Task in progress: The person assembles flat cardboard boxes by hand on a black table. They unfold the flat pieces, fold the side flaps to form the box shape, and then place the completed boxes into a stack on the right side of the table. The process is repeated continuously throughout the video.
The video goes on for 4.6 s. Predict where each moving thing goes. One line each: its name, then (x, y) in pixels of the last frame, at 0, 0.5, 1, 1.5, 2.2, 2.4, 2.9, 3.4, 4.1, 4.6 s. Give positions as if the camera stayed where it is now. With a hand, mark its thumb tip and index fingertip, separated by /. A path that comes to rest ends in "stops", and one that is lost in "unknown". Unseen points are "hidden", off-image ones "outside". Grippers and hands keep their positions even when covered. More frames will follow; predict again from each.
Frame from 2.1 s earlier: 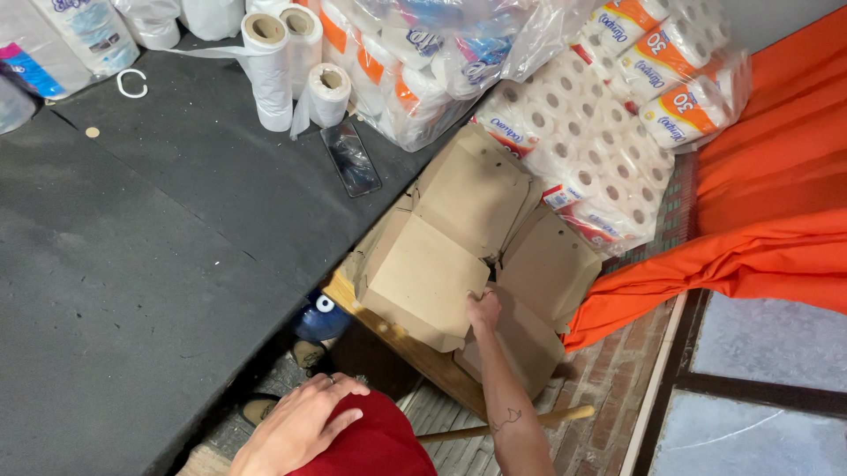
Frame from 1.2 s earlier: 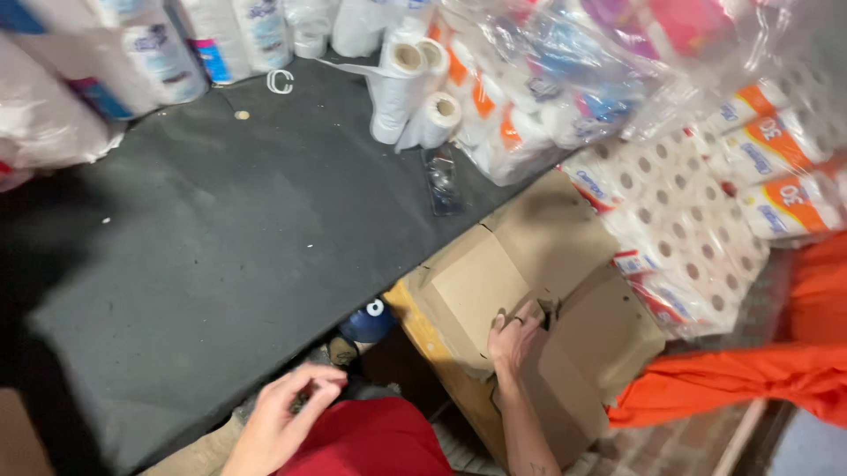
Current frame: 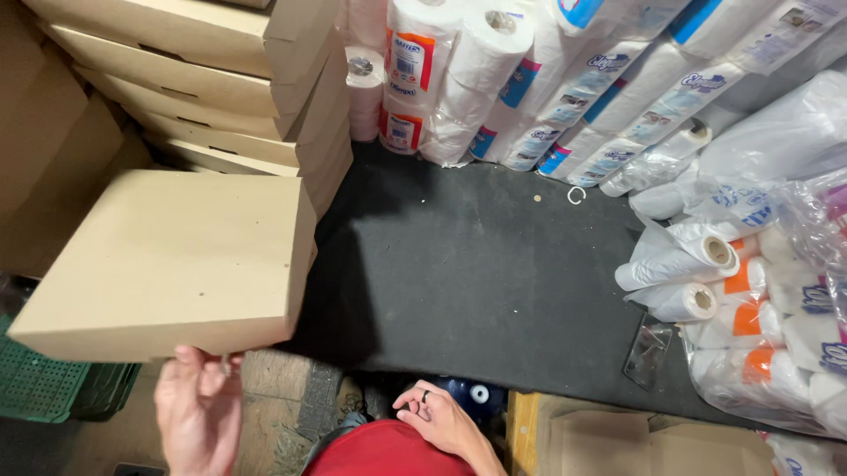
brown cardboard box: (172, 264) (430, 290) (475, 305) (468, 273) (479, 278) (483, 286) (516, 300) (513, 300) (493, 315) (524, 304)
left hand: (185, 357)/(195, 359) (408, 364)/(412, 363) (446, 337)/(446, 282) (419, 304)/(396, 273) (429, 345)/(438, 317) (400, 320)/(404, 292) (393, 332)/(392, 322) (403, 337)/(410, 330) (391, 293)/(409, 291) (467, 347)/(463, 327)
right hand: (401, 414)/(398, 413) (431, 365)/(428, 355) (495, 378)/(506, 374) (546, 364)/(565, 366) (480, 353)/(482, 353) (496, 364)/(491, 360) (464, 359)/(460, 345) (413, 328)/(419, 333) (479, 391)/(480, 396) (537, 378)/(537, 364)

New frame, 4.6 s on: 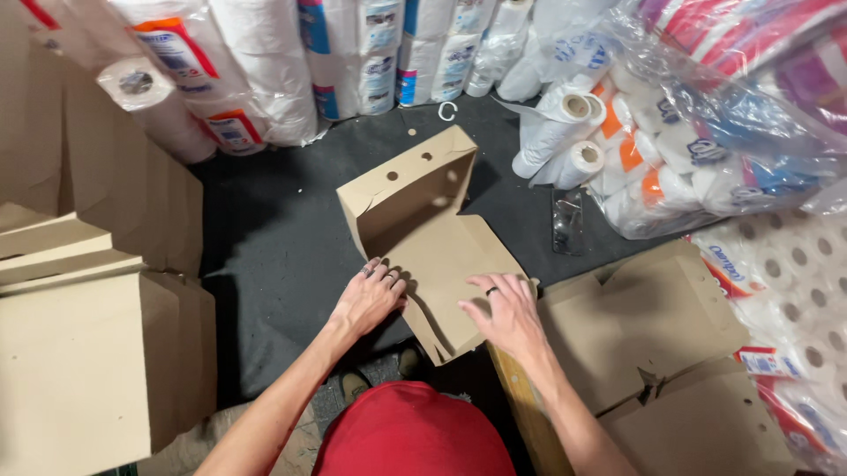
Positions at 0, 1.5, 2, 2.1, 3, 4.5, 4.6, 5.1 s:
brown cardboard box: (430, 245) (389, 235) (387, 238) (388, 239) (352, 202) (366, 202) (366, 202) (378, 207)
left hand: (408, 306)/(396, 290) (355, 304)/(347, 305) (341, 307)/(338, 308) (318, 304)/(311, 295) (399, 369)/(376, 330) (326, 337)/(332, 333) (324, 339)/(332, 335) (316, 349)/(311, 355)
right hand: (474, 302)/(470, 290) (385, 303)/(388, 299) (409, 307)/(411, 304) (413, 323)/(417, 321) (413, 263)/(411, 249) (442, 325)/(442, 324) (441, 327)/(440, 326) (479, 316)/(479, 314)

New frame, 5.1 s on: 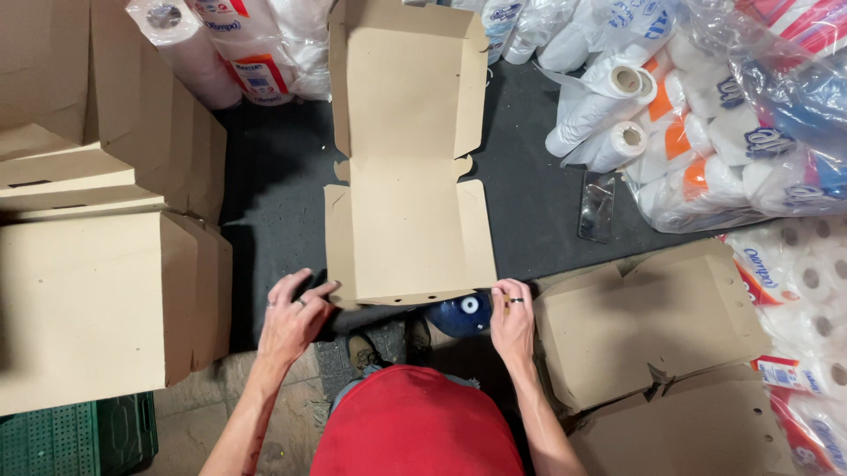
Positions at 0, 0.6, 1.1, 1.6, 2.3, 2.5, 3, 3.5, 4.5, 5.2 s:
brown cardboard box: (405, 165) (429, 211) (469, 236) (515, 284) (672, 322) (670, 326) (677, 320) (650, 321) stops
brown cardboard box: (82, 311) (82, 311) (82, 311) (82, 311) (82, 311) (82, 311) (82, 311) (99, 305) (333, 263) (357, 244)
left hand: (330, 304)/(324, 310) (482, 369)/(492, 371) (510, 410)/(527, 413) (504, 398)/(499, 405) (470, 363)/(469, 376) (456, 360)/(456, 372) (423, 327)/(429, 332) (81, 414)/(104, 388) (323, 337)/(315, 345) (338, 300)/(315, 246)
right hand: (495, 291)/(496, 288) (430, 359)/(437, 341) (463, 349)/(448, 338) (545, 383)/(527, 385) (605, 391)/(618, 399) (590, 406)/(587, 406) (602, 383)/(617, 393) (452, 334)/(450, 331) (375, 364)/(383, 306) (437, 298)/(448, 277)

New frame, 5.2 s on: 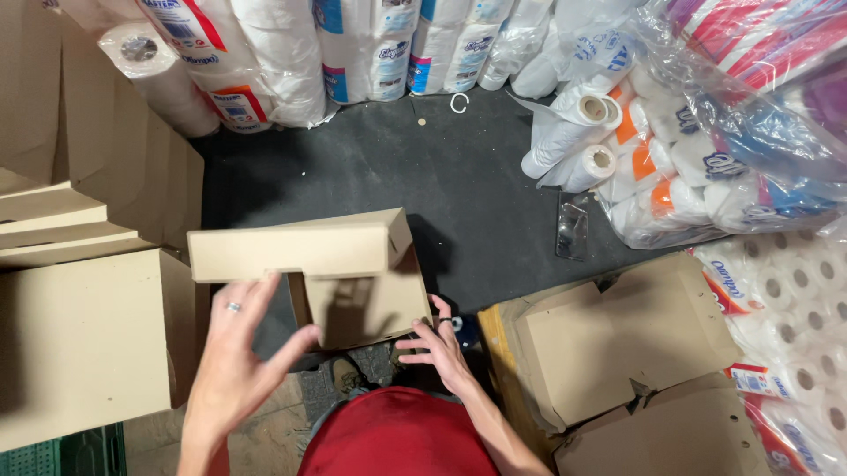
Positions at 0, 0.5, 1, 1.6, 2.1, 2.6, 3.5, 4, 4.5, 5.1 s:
brown cardboard box: (331, 271) (359, 243) (381, 234) (384, 230) (382, 232) (439, 243) (448, 236) (429, 258) (438, 225) (388, 220)
left hand: (311, 330)/(287, 275) (324, 276)/(290, 232) (359, 287)/(343, 279) (397, 330)/(393, 294) (383, 307)/(385, 302) (331, 319)/(322, 297) (340, 314)/(343, 307) (311, 307)/(333, 291) (379, 293)/(380, 276) (417, 298)/(407, 296)
right hand: (415, 321)/(426, 298) (463, 294)/(460, 276) (398, 313)/(416, 295) (406, 291)/(419, 297) (414, 301)/(420, 294) (471, 286)/(470, 297) (365, 302)/(378, 307) (415, 340)/(405, 349) (489, 280)/(480, 283) (471, 305)/(478, 303)

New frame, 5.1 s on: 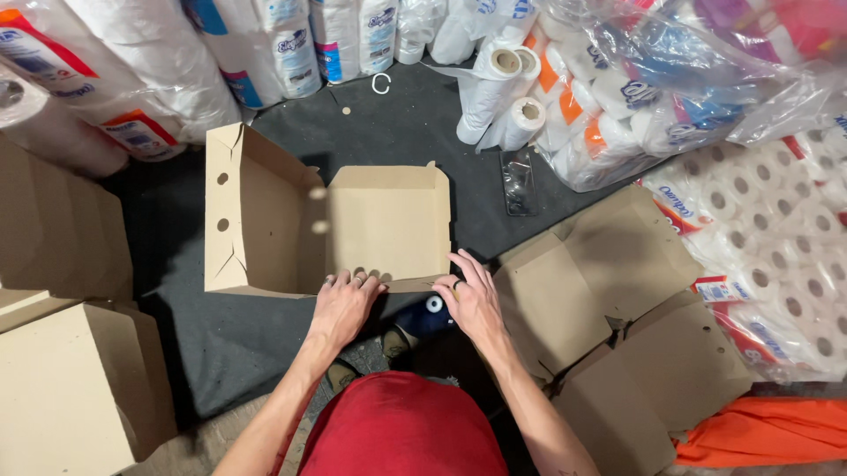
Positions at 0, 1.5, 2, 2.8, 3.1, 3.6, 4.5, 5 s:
brown cardboard box: (328, 222) (324, 256) (332, 255) (269, 248) (224, 228) (249, 191) (254, 191) (315, 248)
left hand: (381, 292)/(372, 292) (316, 317)/(314, 318) (305, 329)/(310, 323) (285, 388)/(244, 369) (357, 364)/(322, 328) (311, 342)/(310, 321) (280, 343)/(277, 331) (440, 357)/(446, 344)
right hand: (432, 287)/(439, 284) (347, 305)/(352, 301) (362, 307)/(362, 306) (404, 238)/(420, 218) (372, 202)/(378, 182) (362, 301)/(366, 292) (397, 288)/(400, 287) (441, 321)/(445, 309)

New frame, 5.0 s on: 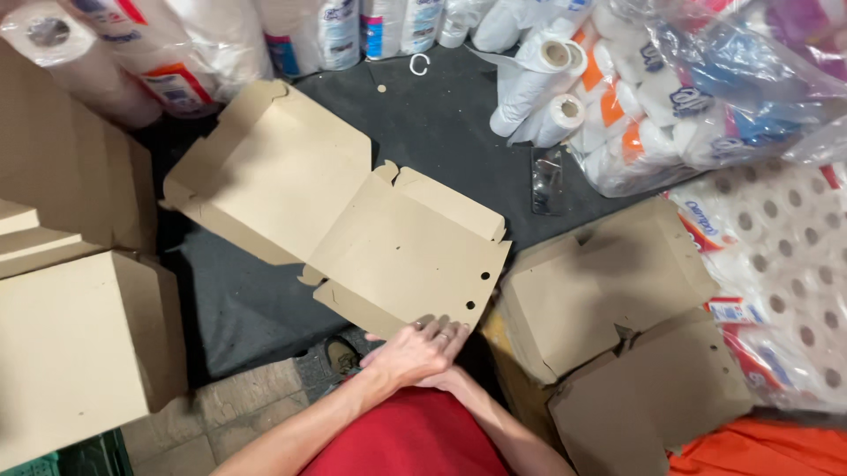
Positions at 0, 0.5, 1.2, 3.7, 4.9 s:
brown cardboard box: (337, 222) (409, 264) (609, 287) (596, 288) (596, 288)
brown cardboard box: (69, 354) hidden hidden hidden (311, 239)
left hand: (451, 344)/(458, 332) (495, 417)/(522, 417) (454, 381)/(463, 375) unknown
right hand: (447, 310)/(452, 299) (469, 332)/(442, 341) (580, 349)/(604, 356) (320, 367)/(308, 339) (428, 286)/(420, 261)

